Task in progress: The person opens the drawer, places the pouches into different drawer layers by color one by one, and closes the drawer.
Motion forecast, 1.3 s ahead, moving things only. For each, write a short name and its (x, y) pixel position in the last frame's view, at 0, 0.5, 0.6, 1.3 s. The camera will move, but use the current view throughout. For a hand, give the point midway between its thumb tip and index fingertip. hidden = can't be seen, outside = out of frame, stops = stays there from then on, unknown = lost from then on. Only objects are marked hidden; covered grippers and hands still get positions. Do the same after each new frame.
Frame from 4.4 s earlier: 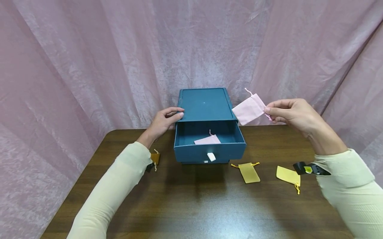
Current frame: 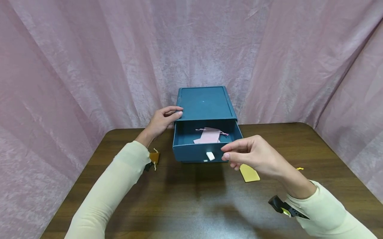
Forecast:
right hand: (222, 156) (216, 160) (215, 159) (211, 157)

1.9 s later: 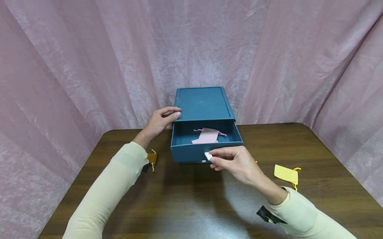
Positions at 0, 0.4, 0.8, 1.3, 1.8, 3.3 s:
teal drawer with white pull tab: hidden (206, 145) (207, 143) (205, 141) (205, 138) (204, 133)

